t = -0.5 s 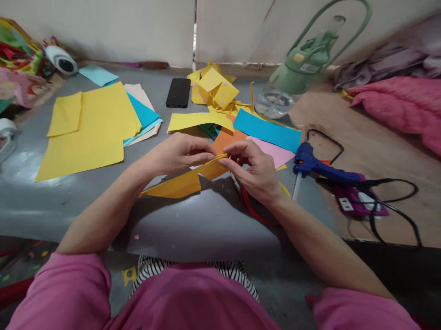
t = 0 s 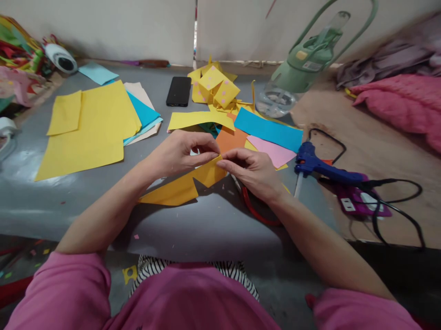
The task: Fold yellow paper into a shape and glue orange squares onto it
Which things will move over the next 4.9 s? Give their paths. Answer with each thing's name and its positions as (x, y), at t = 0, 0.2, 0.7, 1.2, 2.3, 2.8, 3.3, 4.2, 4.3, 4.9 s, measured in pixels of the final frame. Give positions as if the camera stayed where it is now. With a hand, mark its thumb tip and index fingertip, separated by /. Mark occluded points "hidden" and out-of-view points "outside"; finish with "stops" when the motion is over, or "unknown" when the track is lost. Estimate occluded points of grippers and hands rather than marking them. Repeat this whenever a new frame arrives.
folded yellow paper shape: (187, 183) (189, 182) (191, 172) (189, 175) (185, 170) (183, 173) (180, 169) (198, 149) (199, 149) (183, 129)
left hand: (214, 154)/(216, 157) (213, 155)/(213, 159) (220, 155)/(211, 162) (216, 155)/(210, 161) (213, 148)/(208, 154) (215, 153)/(208, 158) (210, 149)/(204, 153) (178, 142)/(173, 146) (177, 141)/(172, 145) (163, 144)/(159, 106)
right hand: (217, 160)/(217, 161) (216, 162)/(216, 165) (217, 158)/(218, 163) (213, 160)/(218, 165) (219, 152)/(217, 162) (210, 162)/(214, 171) (207, 173)/(215, 181) (226, 147)/(232, 155) (228, 147)/(233, 154) (192, 130)/(186, 135)

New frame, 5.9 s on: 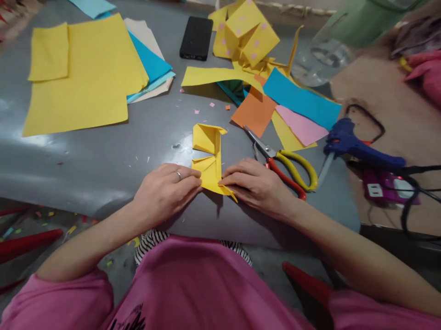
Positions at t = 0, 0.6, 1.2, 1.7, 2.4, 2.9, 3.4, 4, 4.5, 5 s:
folded yellow paper shape: (209, 160) (211, 158) (204, 154) (205, 151) (245, 149) (240, 157) (240, 159) (246, 153) (249, 151) (240, 149)
left hand: (202, 185)/(199, 185) (200, 184)/(198, 188) (202, 183)/(207, 175) (203, 178)/(209, 171) (226, 120)/(220, 127) (230, 129)/(215, 139) (235, 133)/(211, 143) (226, 148)/(211, 147) (220, 158)/(217, 148) (225, 134)/(209, 141)
right hand: (223, 184)/(219, 185) (222, 189)/(218, 192) (219, 177)/(219, 169) (217, 182)/(212, 172) (234, 121)/(232, 128) (221, 137)/(221, 138) (220, 139)/(222, 141) (225, 136)/(228, 140) (228, 132)/(230, 135) (229, 140)/(230, 142)

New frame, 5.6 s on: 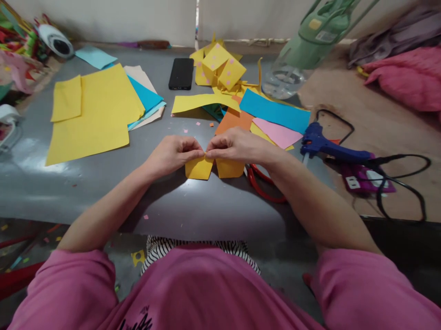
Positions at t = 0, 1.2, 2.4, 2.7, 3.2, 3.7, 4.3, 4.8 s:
folded yellow paper shape: (214, 165) (196, 119) (193, 105) stops
orange paper rectangle: (235, 121) (235, 121) (235, 121) (235, 121) (238, 129) (163, 126) (194, 155) (195, 155)
scissors with red and yellow handles: (263, 180) (263, 180) (266, 168) (264, 173) (265, 182) (245, 158) (257, 149) (257, 149)
left hand: (204, 152)/(200, 156) (185, 105)/(185, 108) (172, 93)/(174, 94) (214, 138)/(215, 137) (223, 128)/(221, 126) (153, 147)/(152, 133) (178, 171)/(180, 156) (188, 186)/(185, 188)
right hand: (206, 155)/(210, 160) (215, 112)/(216, 117) (261, 158)/(258, 151) (265, 179)/(263, 166) (272, 190)/(260, 175) (256, 163)/(247, 153) (209, 174)/(206, 175) (208, 186)/(211, 184)

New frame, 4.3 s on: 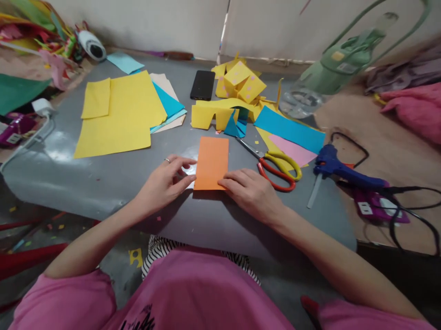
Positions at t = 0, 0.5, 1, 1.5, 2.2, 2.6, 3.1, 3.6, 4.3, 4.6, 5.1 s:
orange paper rectangle: (212, 164) (212, 165) (217, 164) (215, 163) (216, 163) (216, 162) (218, 163) (218, 163) (221, 163) (227, 166) (205, 161)
left hand: (196, 178)/(197, 163) (203, 194)/(199, 195) (210, 191)/(204, 192) (205, 187)/(199, 191) (202, 184)/(201, 183) (204, 201)/(214, 191) (206, 206)/(220, 192) (207, 206)/(219, 193) (211, 209)/(215, 191) (208, 210)/(209, 189) (220, 218)/(211, 186)
right hand: (224, 184)/(220, 184) (221, 196)/(224, 194) (225, 192)/(226, 192) (226, 190)/(229, 193) (226, 189)/(229, 193) (228, 190)/(231, 195) (229, 192)/(233, 198) (230, 197)/(224, 194) (230, 203)/(224, 197) (241, 206)/(235, 198) (259, 208)/(246, 196)

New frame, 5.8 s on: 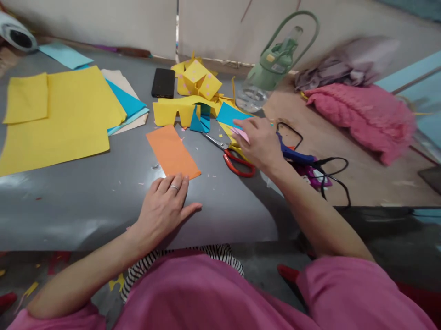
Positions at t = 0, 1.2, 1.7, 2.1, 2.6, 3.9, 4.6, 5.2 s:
orange paper rectangle: (173, 153) (175, 154) (190, 130) (172, 114) (175, 136) (189, 182) (196, 186) (192, 177)
scissors with red and yellow handles: (233, 155) (230, 157) (234, 160) (228, 182) (226, 181) (236, 134) (228, 138) (240, 130)
left hand: (199, 202)/(187, 176) (186, 179)/(182, 179) (178, 119)/(171, 128) (166, 96)/(161, 112) (173, 121)/(165, 118) (195, 142)/(193, 145) (203, 146)/(203, 153) (175, 128)/(175, 133)
right hand: (230, 137)/(227, 131) (236, 164)/(232, 153) (226, 178)/(226, 167) (230, 201)/(218, 189) (219, 198)/(219, 189) (206, 145)/(220, 139) (203, 150)/(219, 141) (211, 141)/(222, 135)

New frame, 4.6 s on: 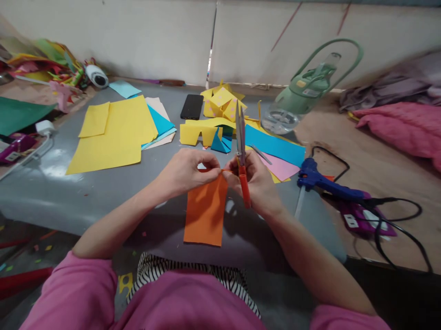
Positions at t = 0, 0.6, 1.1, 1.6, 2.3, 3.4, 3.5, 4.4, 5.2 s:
orange paper rectangle: (206, 207) (204, 197) (199, 206) (213, 170) (219, 174) (210, 150) (213, 149) (202, 172) (202, 173)
scissors with red and yellow handles: (242, 165) (255, 158) (238, 163) (249, 158) (256, 152) (240, 172) (237, 170) (254, 163) (249, 160)
left hand: (217, 169)/(218, 175) (193, 151)/(194, 154) (213, 166)/(206, 174) (195, 138)/(190, 145) (200, 149)/(195, 152) (217, 154)/(213, 135) (221, 154)/(216, 133) (222, 156)/(219, 164) (212, 148)/(208, 155)
right hand: (216, 173)/(234, 166) (225, 165)/(238, 160) (217, 175)/(230, 166) (219, 165)/(232, 160) (226, 161)/(244, 154) (209, 180)/(230, 167) (210, 179)/(230, 167) (223, 175)/(235, 164) (223, 167)/(238, 162)

